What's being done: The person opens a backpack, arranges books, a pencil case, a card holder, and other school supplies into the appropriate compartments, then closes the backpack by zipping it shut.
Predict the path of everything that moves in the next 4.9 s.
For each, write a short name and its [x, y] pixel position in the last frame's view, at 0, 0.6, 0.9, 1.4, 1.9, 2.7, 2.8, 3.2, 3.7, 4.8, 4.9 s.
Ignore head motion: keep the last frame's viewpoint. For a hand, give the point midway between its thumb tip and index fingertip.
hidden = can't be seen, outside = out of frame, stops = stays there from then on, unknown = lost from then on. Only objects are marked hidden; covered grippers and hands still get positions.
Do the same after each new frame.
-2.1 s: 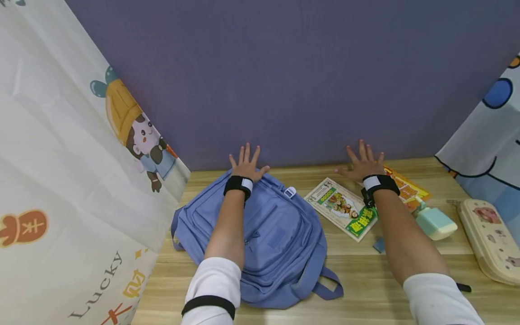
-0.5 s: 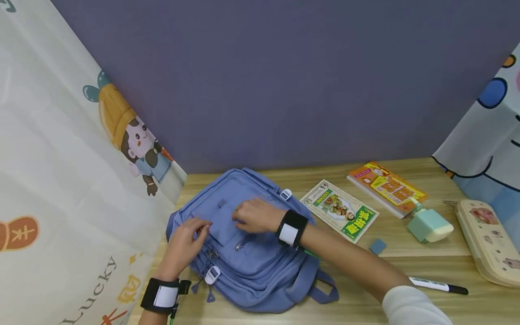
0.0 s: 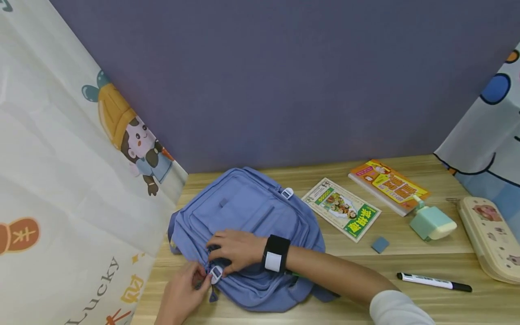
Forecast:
left hand: [209, 278] [208, 280] [211, 286] [231, 303] [221, 301] [226, 284] [226, 284] [228, 283] [234, 278] [262, 290] [261, 290]
right hand: [216, 272] [214, 258] [214, 257] [214, 255] [228, 304] [240, 301] [242, 303] [257, 307] [282, 297] [295, 276] [301, 272]

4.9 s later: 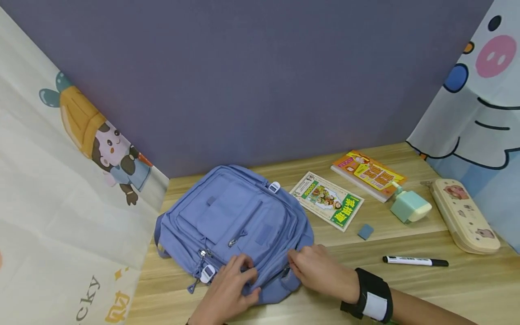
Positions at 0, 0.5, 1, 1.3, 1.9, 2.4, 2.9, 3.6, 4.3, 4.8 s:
left hand: [256, 291] [284, 269] [281, 263] [281, 264] [279, 264] [279, 266] [278, 268] [279, 271] stops
right hand: [295, 268] [302, 264] [310, 245] [313, 231] [311, 207] [304, 198] [297, 190] [279, 181] [274, 180] [318, 186]

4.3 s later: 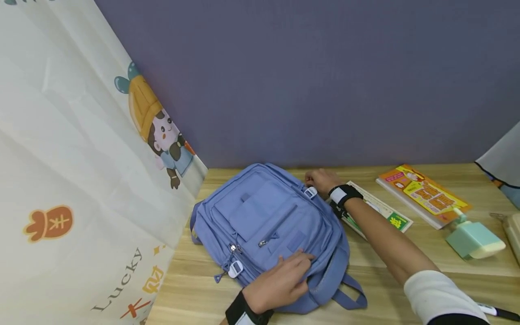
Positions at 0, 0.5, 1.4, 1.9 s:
green and cream book: [373, 209] [373, 209] [364, 219] [381, 213]
left hand: [308, 284] [304, 282] [309, 274] [292, 259]
right hand: [310, 185] [359, 198] [375, 203] [380, 192]

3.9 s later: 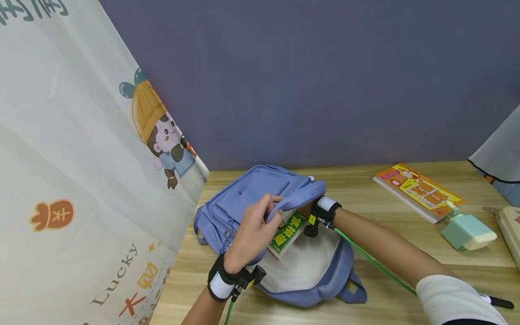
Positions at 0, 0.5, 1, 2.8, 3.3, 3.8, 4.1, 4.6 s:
blue backpack: hidden [274, 235] [272, 234] [253, 250] [253, 250] [253, 251] [254, 250] [251, 239]
orange and yellow book: [418, 191] [418, 191] [418, 191] [411, 214] [410, 206] [388, 174] [370, 173] [308, 297]

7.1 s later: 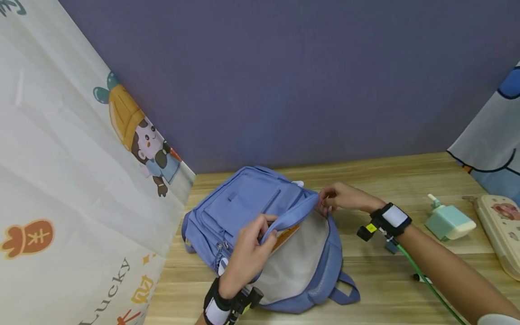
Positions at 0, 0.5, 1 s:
left hand: [272, 237] [290, 253] [291, 218]
right hand: [322, 205] [304, 188] [301, 184]

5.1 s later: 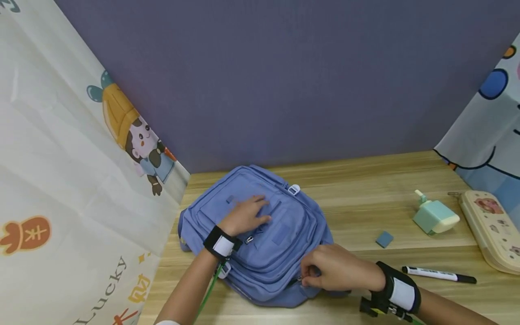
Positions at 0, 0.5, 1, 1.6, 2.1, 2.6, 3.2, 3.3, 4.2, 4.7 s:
left hand: [273, 212] [301, 278] [298, 285] [289, 296] [268, 305] [265, 304] [241, 296] [236, 293] [214, 275] [223, 260]
right hand: [307, 288] [307, 283] [308, 272] [307, 268] [308, 266] [286, 291] stops

